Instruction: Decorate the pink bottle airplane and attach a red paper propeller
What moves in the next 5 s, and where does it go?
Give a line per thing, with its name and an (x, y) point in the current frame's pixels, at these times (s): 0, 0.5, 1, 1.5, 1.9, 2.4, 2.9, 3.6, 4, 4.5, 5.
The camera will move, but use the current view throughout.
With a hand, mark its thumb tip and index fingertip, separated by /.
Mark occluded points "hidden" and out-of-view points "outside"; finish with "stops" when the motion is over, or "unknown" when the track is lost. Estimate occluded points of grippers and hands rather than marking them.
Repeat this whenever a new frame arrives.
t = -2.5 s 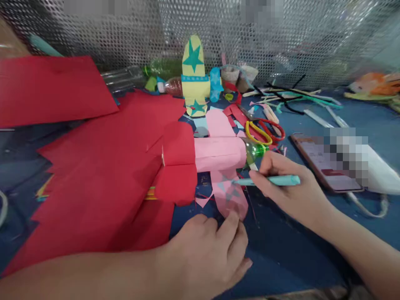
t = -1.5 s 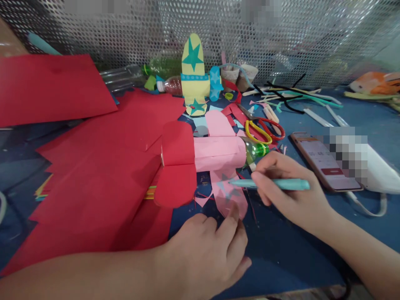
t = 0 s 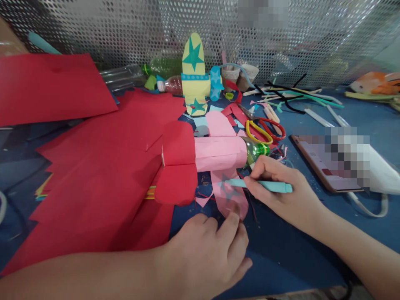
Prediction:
right hand: (248, 179)/(262, 186) (250, 178)/(262, 184) (252, 180)/(265, 186) (251, 178)/(264, 186) (255, 177)/(268, 185) (254, 176)/(268, 184) (255, 177)/(269, 185) (257, 179)/(271, 187) (256, 177)/(271, 185) (250, 179)/(264, 186) (248, 181)/(262, 187)

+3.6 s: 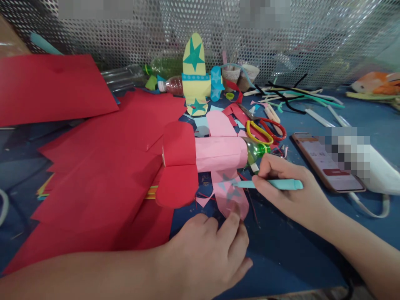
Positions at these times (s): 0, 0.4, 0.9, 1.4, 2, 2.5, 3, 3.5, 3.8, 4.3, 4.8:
light blue marker pen: (267, 184) (266, 183) (263, 184) (260, 185) (261, 187) (260, 186) (260, 186) (260, 186) stops
right hand: (257, 179)/(272, 187) (257, 177)/(271, 185) (251, 179)/(265, 186) (249, 181)/(263, 188) (249, 182)/(264, 189) (249, 182)/(263, 188) (250, 182)/(265, 189) (250, 181)/(265, 188) (251, 184)/(267, 190) stops

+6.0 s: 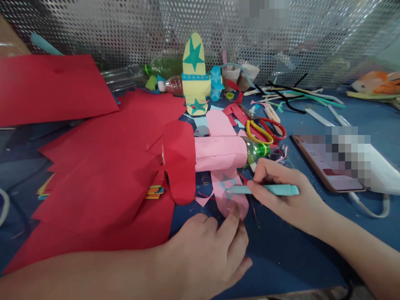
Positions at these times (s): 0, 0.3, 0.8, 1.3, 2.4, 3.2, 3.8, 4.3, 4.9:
right hand: (251, 184)/(268, 192) (252, 182)/(268, 192) (251, 184)/(268, 192) (249, 182)/(266, 190) (252, 184)/(266, 191) (252, 184)/(268, 193) (257, 184)/(271, 192) (259, 181)/(271, 188) (259, 179)/(273, 186)

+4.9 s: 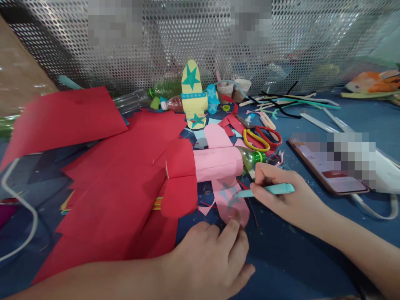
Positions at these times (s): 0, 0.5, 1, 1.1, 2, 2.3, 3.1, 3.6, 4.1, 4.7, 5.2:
light blue marker pen: (264, 192) (259, 190) (256, 191) (256, 191) (255, 191) (256, 192) (257, 190) (258, 190) stops
right hand: (256, 186)/(269, 192) (250, 185)/(264, 192) (248, 186)/(262, 192) (248, 186)/(262, 193) (246, 186)/(260, 192) (246, 186)/(260, 192) (248, 184)/(261, 191) (247, 185)/(261, 192) (251, 184)/(263, 191) stops

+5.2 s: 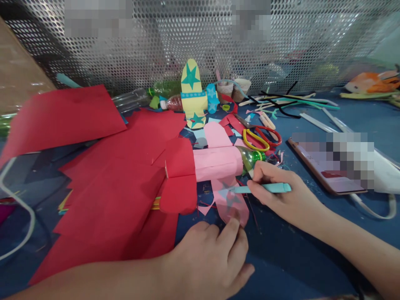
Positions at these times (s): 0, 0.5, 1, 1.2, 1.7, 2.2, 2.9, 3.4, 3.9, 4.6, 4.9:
light blue marker pen: (260, 188) (260, 188) (259, 186) (255, 187) (255, 187) (252, 192) (252, 193) (257, 187) (265, 187) stops
right hand: (250, 182)/(264, 191) (252, 182)/(265, 190) (249, 181)/(262, 188) (245, 182)/(257, 189) (246, 182)/(257, 188) (243, 187)/(256, 193) (243, 188)/(255, 196) (247, 181)/(260, 188) (255, 181)/(270, 189) stops

